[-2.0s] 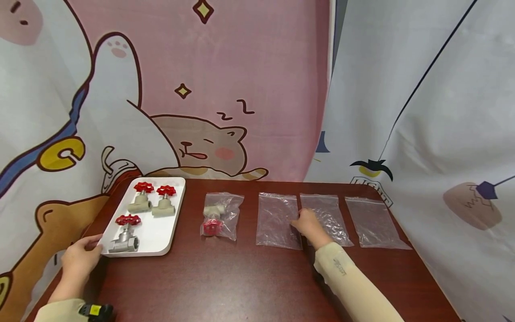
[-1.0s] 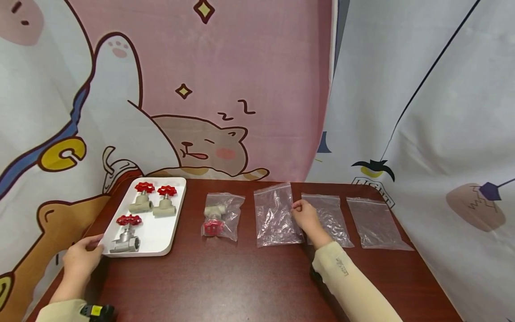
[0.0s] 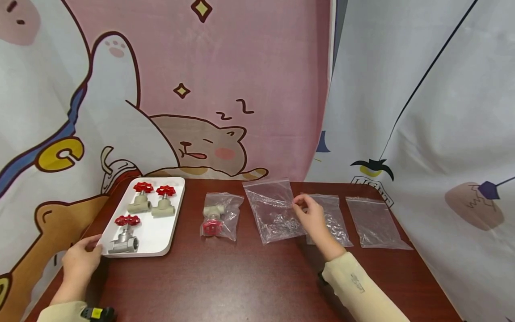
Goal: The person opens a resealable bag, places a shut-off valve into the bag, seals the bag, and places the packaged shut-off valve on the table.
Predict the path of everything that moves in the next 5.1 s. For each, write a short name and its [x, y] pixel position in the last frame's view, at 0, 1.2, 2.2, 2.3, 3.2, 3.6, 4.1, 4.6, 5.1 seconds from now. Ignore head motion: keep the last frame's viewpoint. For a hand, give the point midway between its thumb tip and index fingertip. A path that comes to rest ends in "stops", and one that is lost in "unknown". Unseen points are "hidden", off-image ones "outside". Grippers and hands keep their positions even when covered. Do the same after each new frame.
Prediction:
clear resealable plastic bag: [273, 211] [268, 237] [266, 247] [267, 247] [266, 255] [263, 249] [257, 237] [258, 235] [259, 240]
left hand: [102, 241] [239, 224] [252, 247] [253, 248] [248, 242] [240, 236] [241, 227] [239, 226] [238, 231]
right hand: [300, 204] [288, 219] [264, 228] [260, 230] [263, 233] [267, 231] [259, 258] [267, 254] [275, 247]

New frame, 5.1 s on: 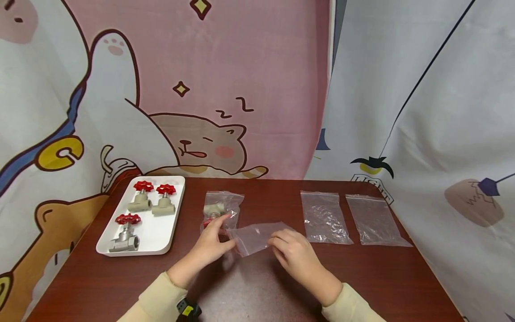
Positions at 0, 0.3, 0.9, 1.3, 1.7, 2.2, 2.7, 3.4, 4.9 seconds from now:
clear resealable plastic bag: [260, 238] [260, 238] [255, 235] [256, 232] [258, 227] [261, 224] [262, 223] [262, 224] [265, 220]
silver metal shut-off valve with red handwheel: [126, 234] [126, 234] [126, 234] [126, 234] [126, 234] [126, 234] [126, 234] [127, 234] [137, 209]
left hand: [238, 229] [238, 234] [240, 225] [238, 226] [200, 216] [139, 220] [127, 230] [132, 234] [142, 205]
right hand: [275, 245] [277, 241] [283, 233] [285, 232] [289, 229] [292, 226] stops

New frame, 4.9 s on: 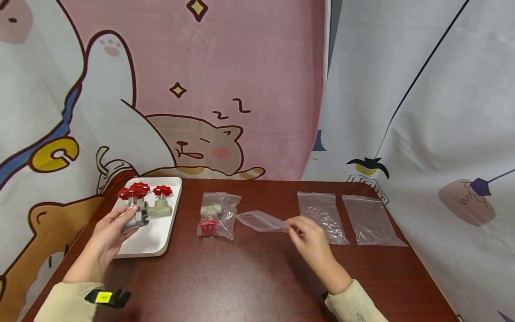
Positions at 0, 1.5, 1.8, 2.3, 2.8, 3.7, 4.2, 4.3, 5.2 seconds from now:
clear resealable plastic bag: [262, 221] [262, 222] [261, 220] [260, 219] [256, 220] [255, 224] [253, 224] [252, 222] [253, 226]
silver metal shut-off valve with red handwheel: [134, 210] [163, 211] [171, 213] [187, 219] [200, 217] [222, 215] [225, 219] [226, 219] [228, 227]
left hand: [138, 207] [166, 210] [169, 210] [186, 218] [197, 215] [221, 215] [225, 217] [226, 217] [229, 222]
right hand: [293, 226] [291, 227] [289, 226] [286, 227] [281, 228] [275, 229] [266, 230] [264, 231] [268, 228]

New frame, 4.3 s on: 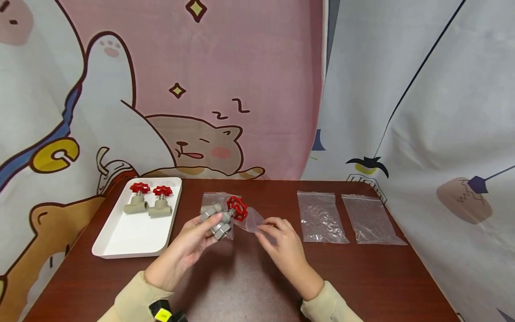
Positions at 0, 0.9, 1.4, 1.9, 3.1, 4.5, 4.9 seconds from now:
clear resealable plastic bag: [252, 221] [253, 225] [252, 227] [260, 227] [255, 238] stops
silver metal shut-off valve with red handwheel: [225, 217] [227, 225] [227, 226] [227, 228] [232, 237] [234, 233] [236, 234]
left hand: [226, 216] [229, 221] [229, 222] [229, 222] [235, 235] [240, 231] [244, 234]
right hand: [263, 230] [268, 227] [260, 230] [259, 228] [257, 222] [243, 224] [247, 223]

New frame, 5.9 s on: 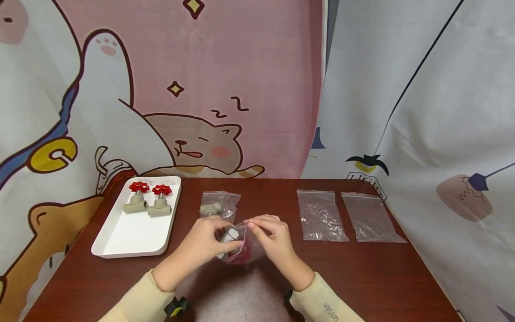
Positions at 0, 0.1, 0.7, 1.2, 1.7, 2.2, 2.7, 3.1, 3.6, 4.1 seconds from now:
silver metal shut-off valve with red handwheel: [235, 243] [235, 243] [234, 243] [233, 241] [239, 242] [242, 245] [248, 247] [251, 247] [252, 249] [258, 247]
left hand: [245, 238] [244, 238] [243, 237] [242, 236] [244, 232] [244, 230] [242, 233] [240, 246] [238, 243] [234, 238]
right hand: [253, 225] [253, 225] [255, 229] [253, 228] [255, 225] [255, 224] [259, 222] [260, 220] [268, 218] [275, 217]

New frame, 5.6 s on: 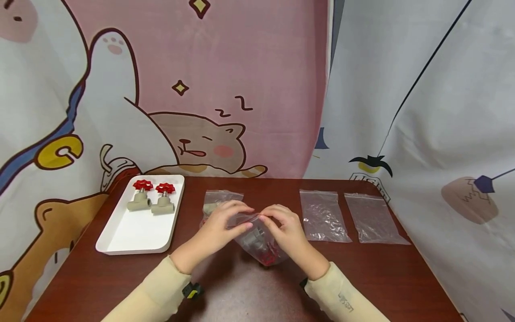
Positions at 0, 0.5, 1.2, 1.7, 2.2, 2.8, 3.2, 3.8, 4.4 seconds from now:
left hand: [258, 219] [258, 223] [258, 225] [254, 227] [256, 227] [257, 227] [257, 226] [256, 227] [250, 229]
right hand: [264, 217] [263, 217] [262, 221] [269, 219] [271, 218] [272, 218] [272, 218] [272, 217] [278, 215]

